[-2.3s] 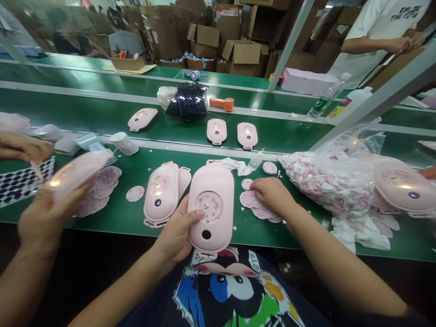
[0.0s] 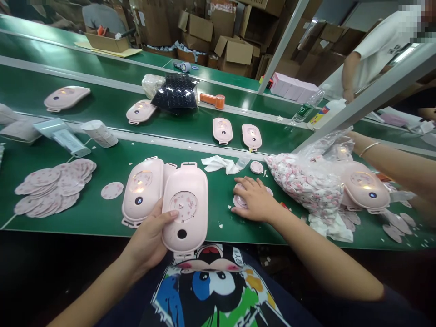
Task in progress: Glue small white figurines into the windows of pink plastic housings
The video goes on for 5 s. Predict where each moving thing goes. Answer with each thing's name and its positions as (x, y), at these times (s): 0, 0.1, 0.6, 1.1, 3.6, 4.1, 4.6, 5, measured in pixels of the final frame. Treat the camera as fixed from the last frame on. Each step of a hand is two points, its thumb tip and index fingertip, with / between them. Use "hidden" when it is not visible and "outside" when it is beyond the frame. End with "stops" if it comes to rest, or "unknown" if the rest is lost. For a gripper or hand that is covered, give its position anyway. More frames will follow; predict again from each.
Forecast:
pink plastic housing: (185, 209) (188, 210) (191, 209) (191, 210) (192, 213) (181, 212) (173, 206) (181, 200)
pile of pink patterned discs: (249, 200) (253, 199) (256, 202) (259, 201) (259, 188) stops
left hand: (183, 208)/(179, 189) (185, 208)/(181, 189) (189, 208)/(186, 191) (189, 206)/(184, 188) (185, 218)/(183, 194) (175, 218)/(172, 192) (169, 213)/(163, 187) (176, 207)/(170, 183)
right hand: (234, 208)/(234, 194) (239, 209)/(236, 197) (245, 199)/(243, 188) (263, 221)/(246, 197) unknown

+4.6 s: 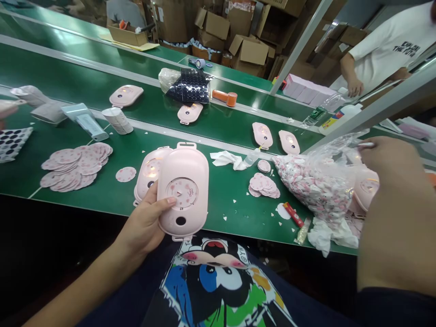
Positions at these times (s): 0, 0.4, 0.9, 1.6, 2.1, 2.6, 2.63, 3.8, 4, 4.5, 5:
pink plastic housing: (183, 191) (191, 186) (184, 180) (183, 178) (186, 180) (187, 183) (187, 183) (191, 191) (187, 188) (207, 186) (208, 186)
clear glue bottle: (251, 158) (251, 158) (251, 158) (251, 158) (251, 158) (251, 158) (251, 158) (249, 155) (255, 154) (253, 203) (256, 206)
small white figurine: hidden hidden (235, 193) (233, 192) (240, 187) stops
small white figurine: hidden (231, 190) (219, 193) stops
small white figurine: hidden hidden (242, 185) (233, 182) stops
left hand: (179, 196)/(174, 173) (187, 191)/(181, 170) (182, 185)/(176, 166) (181, 183)/(174, 166) (184, 184)/(176, 167) (183, 188)/(175, 166) (182, 188)/(176, 166) (187, 193)/(181, 172) (183, 194)/(176, 172) (197, 206)/(195, 176) (198, 209)/(196, 177)

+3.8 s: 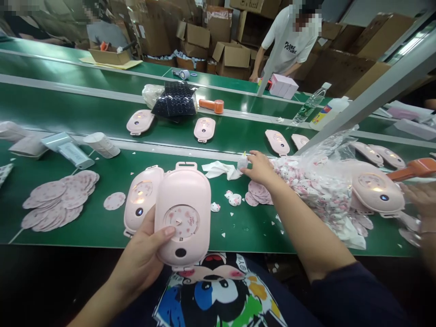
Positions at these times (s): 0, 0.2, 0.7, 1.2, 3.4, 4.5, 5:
pink plastic housing: (183, 216) (177, 214) (198, 210) (198, 212) (163, 193) (158, 193) (157, 196)
clear glue bottle: (243, 163) (248, 165) (245, 226) (246, 230) (222, 182) stops
left hand: (177, 222)/(172, 195) (172, 224)/(165, 197) (188, 235)/(184, 201) (189, 239)/(184, 204) (159, 210)/(147, 187) (155, 212)/(145, 188) (155, 214)/(146, 189)
right hand: (242, 169)/(246, 158) (242, 174)/(243, 161) (246, 230)/(236, 220) (250, 232)/(237, 222) unknown

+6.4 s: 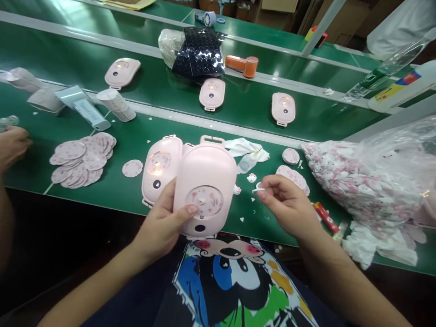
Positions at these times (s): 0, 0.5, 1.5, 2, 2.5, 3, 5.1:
pink plastic housing: (204, 189) (215, 196) (220, 200) (226, 201) (227, 201) (229, 197) (233, 84)
small white figurine: (259, 189) (256, 203) hidden (233, 218) hidden (253, 223) hidden
left hand: (198, 204)/(191, 175) (209, 206)/(203, 177) (215, 208)/(209, 179) (219, 216)/(213, 182) (223, 216)/(214, 180) (223, 220)/(212, 179) (220, 81)/(214, 78)
right hand: (257, 192)/(257, 191) (250, 202)/(240, 195) (250, 207)/(256, 196) (237, 224)/(228, 217) (242, 216)/(238, 200) (240, 211)/(254, 166) unknown

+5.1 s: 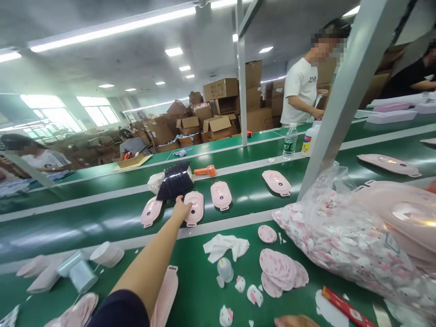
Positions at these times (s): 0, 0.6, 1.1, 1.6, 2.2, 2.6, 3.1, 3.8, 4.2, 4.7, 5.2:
pink plastic housing: (193, 208) (201, 220) stops
pink plastic housing with light: (221, 194) (221, 190) (162, 254) outside outside outside outside outside outside outside outside
clear glue bottle: (225, 269) (225, 269) (225, 269) (225, 269) outside outside outside outside hidden (204, 291) (197, 302)
left hand: (193, 197)/(189, 194) (219, 180)/(219, 182) (142, 304)/(144, 271) outside outside outside outside outside outside outside outside

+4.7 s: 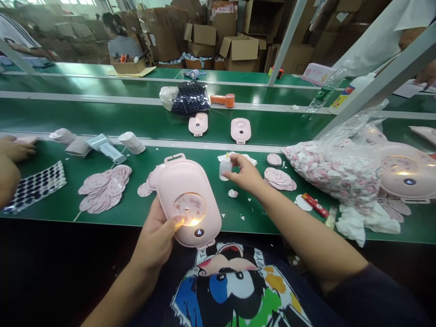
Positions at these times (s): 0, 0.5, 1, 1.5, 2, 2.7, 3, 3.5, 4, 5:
pink plastic housing with light: (187, 202) (186, 200) (184, 202) (184, 205) (186, 206) (187, 208) (211, 212) (220, 215) (221, 214) (223, 213)
small white figurine: (233, 193) (233, 193) (234, 195) (238, 192) (245, 197) (246, 200) (216, 222) (218, 217) (219, 221) (221, 223)
left hand: (186, 211)/(175, 188) (183, 206)/(175, 190) (183, 211)/(173, 191) (183, 216)/(174, 195) (187, 216)/(174, 194) (188, 217)/(177, 198) (208, 223)/(203, 196) (217, 227)/(207, 191) (220, 225)/(212, 194) (227, 232)/(215, 197)
right hand: (223, 174)/(225, 161) (234, 197)/(231, 190) (235, 198)/(234, 195) (240, 197)/(238, 184) (250, 203)/(254, 196) (255, 206)/(254, 212) (224, 230)/(218, 224) (229, 226)/(223, 218) (230, 233)/(227, 225) (231, 222)/(230, 227)

